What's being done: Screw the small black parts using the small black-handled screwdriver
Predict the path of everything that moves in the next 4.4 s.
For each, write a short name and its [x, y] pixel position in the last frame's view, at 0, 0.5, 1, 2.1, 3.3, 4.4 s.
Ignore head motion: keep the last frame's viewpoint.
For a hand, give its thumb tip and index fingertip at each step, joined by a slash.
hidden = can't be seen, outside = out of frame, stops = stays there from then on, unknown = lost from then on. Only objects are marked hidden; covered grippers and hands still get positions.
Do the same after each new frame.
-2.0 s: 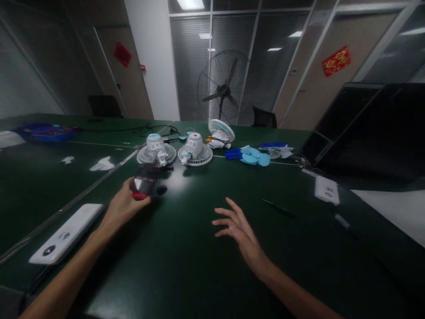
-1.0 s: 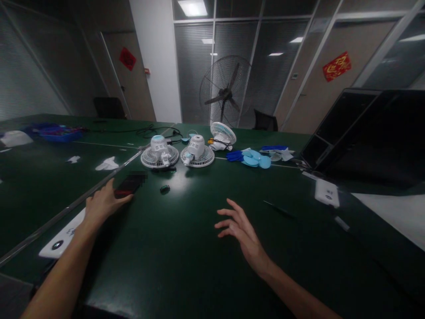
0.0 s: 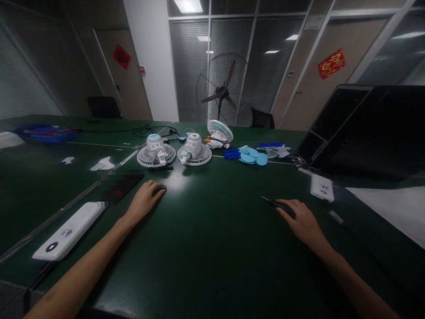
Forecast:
small black-handled screwdriver: [278, 205] [281, 203] [245, 223] [239, 225] [245, 226] [249, 215]
small black plastic part: [161, 188] [166, 191] [217, 218] [217, 220] stops
left hand: [165, 191]/[165, 188] [170, 194]/[171, 193] [222, 223]/[225, 219] [224, 227]/[226, 223] stops
right hand: [281, 210]/[278, 203] [282, 208]/[280, 202] [241, 226]/[237, 219] [238, 228]/[233, 224] [242, 229]/[238, 225] [246, 218]/[242, 213]

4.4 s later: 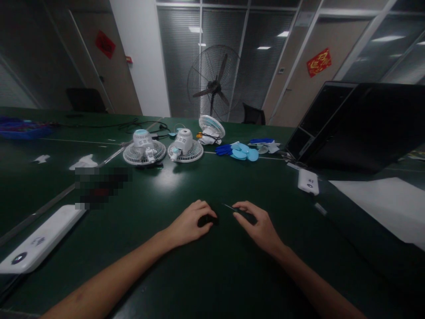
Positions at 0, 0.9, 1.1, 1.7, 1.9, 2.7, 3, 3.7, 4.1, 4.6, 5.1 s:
small black-handled screwdriver: [240, 212] [240, 212] [239, 212] [241, 214] [239, 213] [240, 213] [240, 214] [239, 213] [239, 214] [239, 213] [236, 220]
small black plastic part: [208, 220] [173, 190] [153, 180] [148, 180] [148, 180] [148, 180] [148, 180] [148, 180] [150, 180] [152, 181] [206, 216]
left hand: [212, 226]/[217, 220] [174, 194]/[177, 191] [157, 183]/[156, 180] unknown
right hand: [237, 214]/[232, 209] [236, 216]/[232, 210] [237, 216]/[232, 210] [237, 216]/[233, 211] [237, 216]/[233, 210] [237, 216]/[233, 210] [237, 216]/[233, 210] [236, 216]/[233, 210] [236, 217]/[232, 210] [236, 216]/[232, 211] [234, 224]/[229, 219]

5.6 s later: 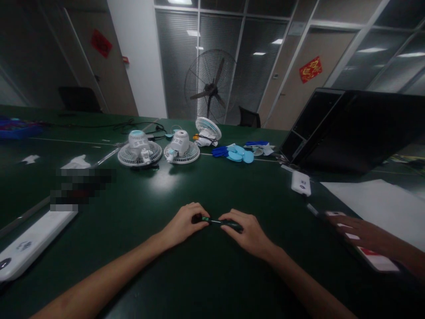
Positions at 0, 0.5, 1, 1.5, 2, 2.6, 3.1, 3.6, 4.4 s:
small black plastic part: [201, 219] [203, 220] [197, 221] [152, 183] [151, 183] [152, 182] [152, 183] [198, 217] [204, 222]
left hand: [207, 224]/[210, 221] [208, 230]/[211, 218] [198, 224]/[204, 221] [152, 185]/[152, 180] [143, 186]/[141, 186] [152, 181]/[153, 179] [155, 183]/[153, 180] [204, 221]/[206, 218] [210, 228]/[213, 225]

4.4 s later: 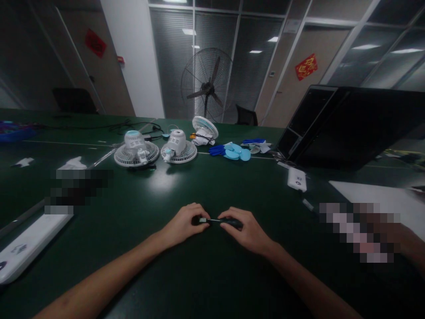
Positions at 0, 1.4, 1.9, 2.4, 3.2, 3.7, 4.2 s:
small black-handled screwdriver: [226, 222] [230, 213] [231, 213] [230, 213] [229, 215] [227, 222] [223, 221]
small black plastic part: [201, 220] [146, 185] [146, 185] [147, 184] [162, 193] [198, 219] [197, 219]
left hand: [207, 226]/[210, 223] [139, 189]/[139, 183] [140, 190]/[141, 187] [148, 184]/[147, 181] [165, 196]/[167, 192] [204, 223]/[207, 220] [204, 225]/[206, 222]
right hand: [223, 227]/[219, 221] [229, 216]/[225, 211] [229, 217]/[225, 212] [228, 217]/[224, 212] [227, 219]/[223, 214] [225, 226]/[220, 220] [219, 226]/[214, 220]

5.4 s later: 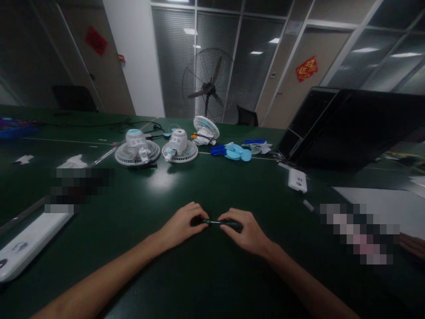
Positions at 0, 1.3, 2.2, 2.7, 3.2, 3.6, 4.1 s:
small black-handled screwdriver: [226, 223] [230, 215] [229, 216] [230, 216] [230, 216] [228, 219] [228, 224]
small black plastic part: [200, 221] [146, 183] [146, 182] [140, 182] [139, 182] [178, 202] [199, 222]
left hand: [207, 227]/[208, 223] [143, 187]/[144, 181] [147, 183]/[146, 180] [139, 181]/[138, 180] [139, 181]/[137, 181] [179, 204]/[180, 201] [204, 227]/[207, 224]
right hand: [223, 226]/[219, 222] [228, 219]/[224, 215] [227, 219]/[223, 214] [227, 220]/[223, 215] [227, 220]/[223, 215] [226, 222]/[222, 218] [227, 228]/[222, 223]

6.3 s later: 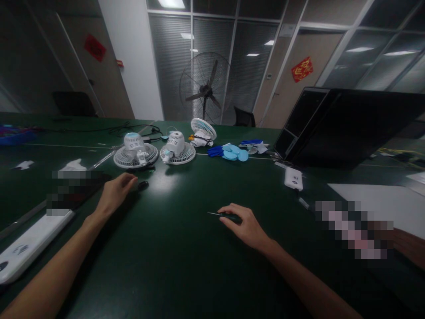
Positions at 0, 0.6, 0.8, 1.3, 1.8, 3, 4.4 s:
small black plastic part: [143, 185] [143, 185] [143, 185] [143, 185] [143, 185] [143, 183] [196, 221]
left hand: [138, 182]/[136, 180] [141, 181]/[141, 178] [141, 181]/[141, 178] [142, 181]/[142, 178] [140, 182]/[139, 176] [145, 184]/[143, 182] [203, 226]/[206, 223]

